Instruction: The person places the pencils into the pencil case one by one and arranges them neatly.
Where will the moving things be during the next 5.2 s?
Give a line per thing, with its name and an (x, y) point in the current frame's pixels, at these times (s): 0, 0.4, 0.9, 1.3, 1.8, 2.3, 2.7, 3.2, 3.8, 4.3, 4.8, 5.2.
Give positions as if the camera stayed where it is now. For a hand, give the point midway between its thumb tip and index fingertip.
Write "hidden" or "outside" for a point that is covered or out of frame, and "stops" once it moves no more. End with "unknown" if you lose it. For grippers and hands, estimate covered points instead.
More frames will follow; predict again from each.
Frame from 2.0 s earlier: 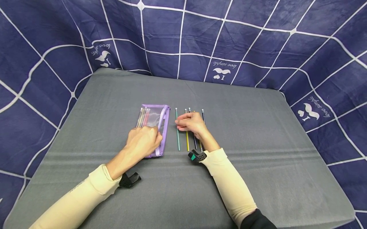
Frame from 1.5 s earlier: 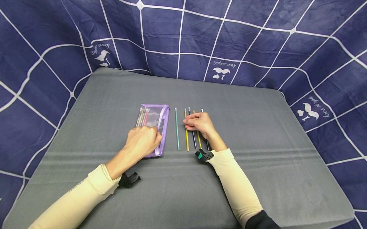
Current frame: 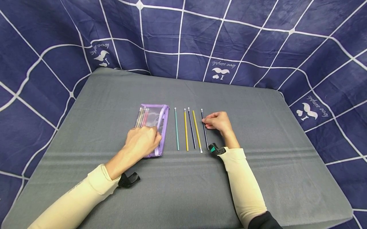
dark blue pencil: (205, 130) (205, 130) (205, 130) (205, 130) (204, 128) (197, 127) (192, 127) (183, 128) (170, 130) (165, 129) hidden hidden
right hand: (202, 120) (202, 122) (202, 124) (202, 124) (202, 122) (197, 120) (191, 121) (181, 122) (167, 123) (163, 123) (158, 120) (159, 120)

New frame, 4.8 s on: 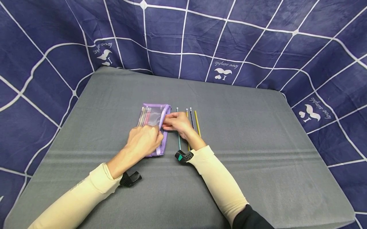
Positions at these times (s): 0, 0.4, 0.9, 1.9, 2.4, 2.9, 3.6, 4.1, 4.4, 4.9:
right hand: (160, 120) (162, 120) (169, 120) (191, 117) (197, 119) (196, 125) (197, 127) (198, 126) (199, 125) (197, 123)

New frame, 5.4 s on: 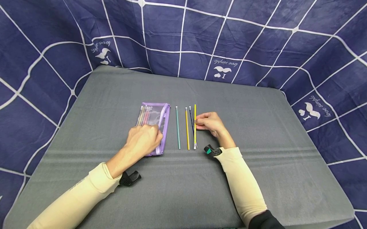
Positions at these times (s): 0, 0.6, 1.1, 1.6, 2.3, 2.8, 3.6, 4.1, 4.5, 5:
yellow pencil: (195, 127) (188, 127) (183, 127) (177, 127) (171, 129) (166, 130) hidden hidden hidden hidden
right hand: (194, 121) (186, 121) (180, 121) (174, 121) (168, 123) (163, 122) (160, 119) (163, 118) (168, 118) (176, 118)

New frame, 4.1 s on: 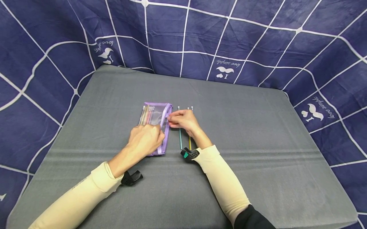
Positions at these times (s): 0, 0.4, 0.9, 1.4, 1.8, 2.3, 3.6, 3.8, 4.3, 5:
dark blue pencil: (195, 127) (195, 127) (195, 127) (195, 127) (195, 127) (195, 127) (196, 127) (196, 126) (189, 127) (179, 128)
right hand: (165, 118) (171, 118) (178, 118) (185, 119) (191, 119) (192, 122) (194, 122) (193, 122) (186, 122) (176, 123)

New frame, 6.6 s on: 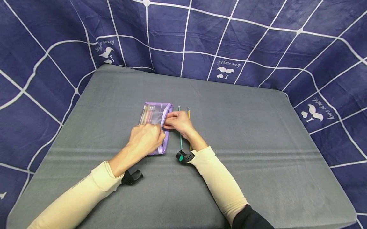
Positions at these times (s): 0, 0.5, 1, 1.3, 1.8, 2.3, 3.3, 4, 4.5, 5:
right hand: (160, 120) (164, 119) (175, 117) (182, 117) (189, 118) (190, 123) (187, 126) (188, 125) (188, 123) (184, 123)

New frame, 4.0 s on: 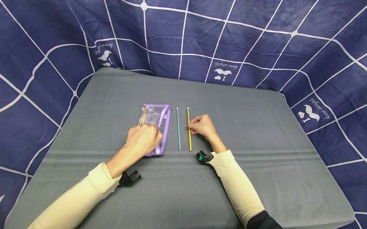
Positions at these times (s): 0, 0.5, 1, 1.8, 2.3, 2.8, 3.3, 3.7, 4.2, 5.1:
yellow pencil: (189, 129) (188, 128) (185, 128) (172, 128) (169, 130) (165, 131) hidden hidden hidden hidden
right hand: (186, 126) (186, 125) (182, 124) (170, 125) (166, 126) (162, 125) (160, 124) (161, 123) (165, 122) (174, 122)

